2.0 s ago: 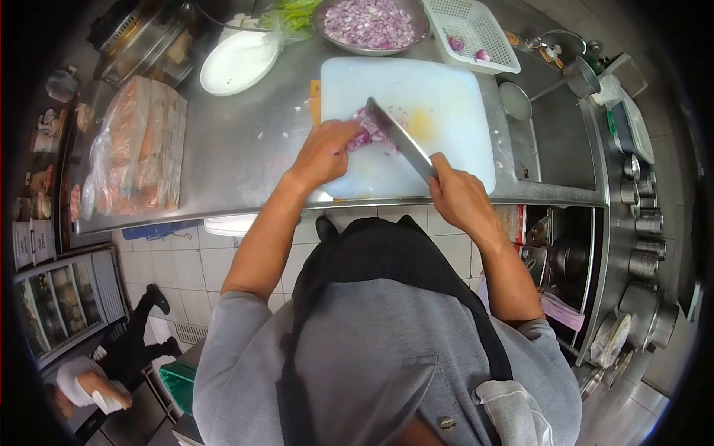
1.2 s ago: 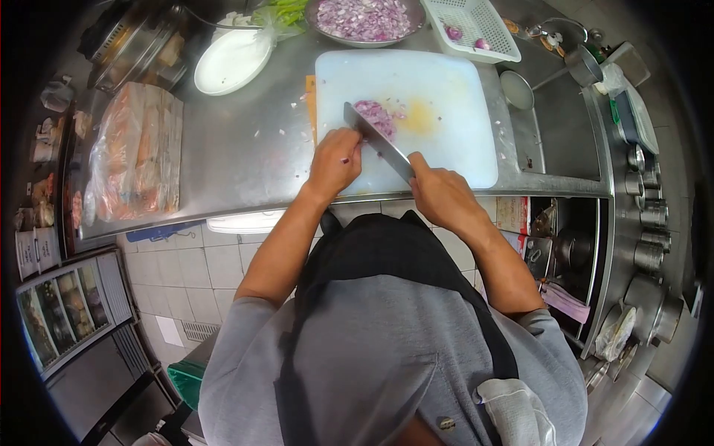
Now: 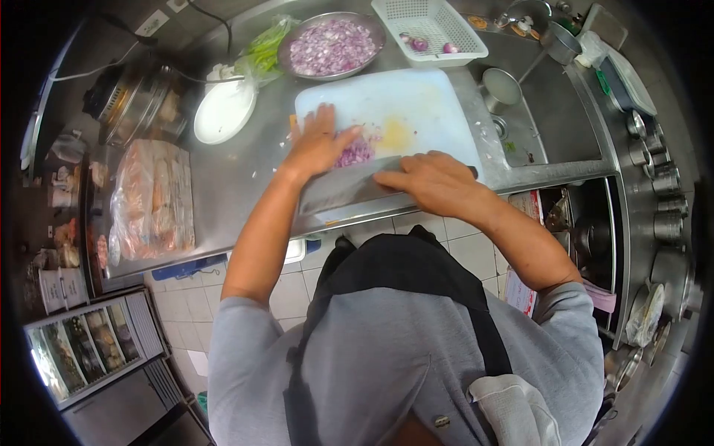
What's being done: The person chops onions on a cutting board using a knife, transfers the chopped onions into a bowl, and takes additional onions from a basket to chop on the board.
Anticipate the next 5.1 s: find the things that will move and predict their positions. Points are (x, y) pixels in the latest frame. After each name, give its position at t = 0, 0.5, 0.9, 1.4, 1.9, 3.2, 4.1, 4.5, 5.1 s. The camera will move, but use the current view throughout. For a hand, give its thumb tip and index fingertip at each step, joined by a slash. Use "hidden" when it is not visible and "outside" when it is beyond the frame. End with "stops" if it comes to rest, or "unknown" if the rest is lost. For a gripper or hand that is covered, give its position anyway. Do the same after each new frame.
steel cleaver: (363, 184) (412, 120) (422, 155) (362, 158) (342, 45) (452, 130) (429, 128) (346, 152) (331, 132)
pile of chopped red onion: (354, 153) (350, 150) (357, 156) (350, 150) (333, 35) hidden hidden hidden hidden
small peeled red onion: (450, 48) (450, 48) (450, 48) (450, 48) (450, 48) (450, 48) (333, 150) stops
left hand: (356, 134)/(325, 107) (350, 180)/(312, 131) (360, 178)/(362, 121) (369, 151)/(342, 123) (349, 36)/(330, 17) (414, 22)/(413, 14) (340, 163)/(332, 140) (328, 157)/(326, 146) (336, 157)/(333, 144)
right hand: (409, 185)/(386, 180) (444, 153)/(433, 136) (436, 185)/(439, 185) (359, 187)/(363, 193) (337, 74)/(337, 72) (480, 165)/(480, 157) (447, 173)/(456, 170) (375, 186)/(383, 179) (354, 154)/(356, 145)

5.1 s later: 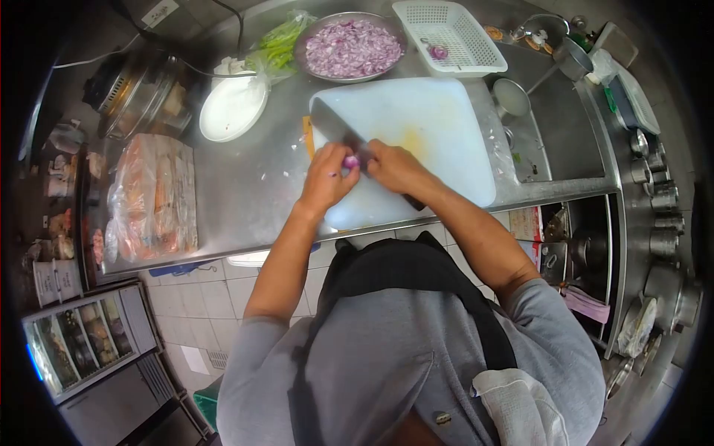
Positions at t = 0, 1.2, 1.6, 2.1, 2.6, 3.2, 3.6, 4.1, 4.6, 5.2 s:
steel cleaver: (350, 139) (376, 173) (371, 171) (390, 168) (375, 173) (369, 171) (373, 178) (376, 175) (371, 181) (379, 198)
small peeled red onion: (350, 163) (350, 161) (347, 163) (349, 162) (354, 161) (348, 166) (346, 167) (351, 166) (350, 167) (371, 152)
left hand: (354, 166)/(352, 152) (343, 161)/(342, 160) (338, 164)/(338, 162) (350, 166)/(349, 158) (349, 165)/(348, 160) (343, 170)/(343, 166) (341, 173)/(341, 169) (343, 170)/(344, 167) (341, 171)/(340, 167) (383, 166)/(363, 129)
right hand: (373, 165)/(374, 154) (409, 200)/(413, 192) (407, 197)/(412, 186) (423, 195)/(427, 187) (411, 196)/(414, 191) (402, 198)/(407, 189) (402, 202)/(407, 191) (407, 206)/(413, 197) (405, 203)/(409, 193) (425, 213)/(411, 201)

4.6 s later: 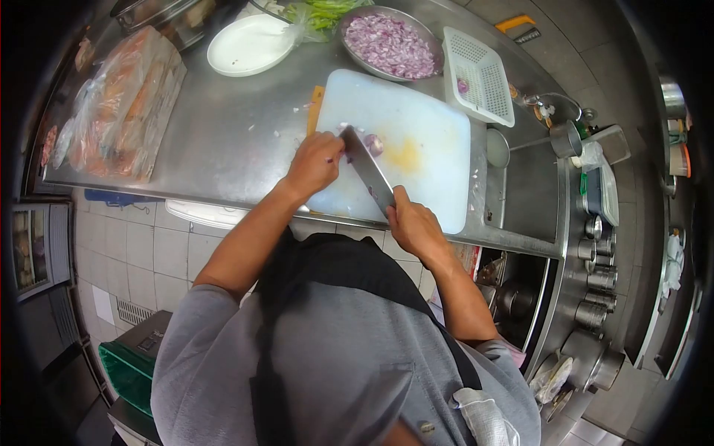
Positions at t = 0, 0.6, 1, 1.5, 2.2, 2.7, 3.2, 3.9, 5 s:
steel cleaver: (369, 174) (378, 193) (352, 204) (399, 157) (397, 138) (394, 196) (383, 182) (383, 185) (377, 172)
small peeled red onion: (347, 153) (374, 147) (363, 142) (347, 133) (372, 152) (348, 158) (351, 161) (348, 161) (355, 156)
left hand: (339, 152)/(341, 149) (383, 165)/(374, 122) (381, 159)/(387, 139) (356, 146)/(349, 123) (374, 169)/(382, 161) (343, 162)/(344, 151) (345, 157)/(346, 151) (343, 156)/(345, 152) (356, 160)/(356, 154)
right hand: (394, 206)/(401, 199) (413, 222)/(407, 207) (377, 229)/(373, 214) (419, 201)/(422, 192) (412, 182)/(420, 173) (418, 235)/(423, 225) (414, 218)/(418, 214) (412, 220)/(418, 213) (400, 209)/(405, 205)

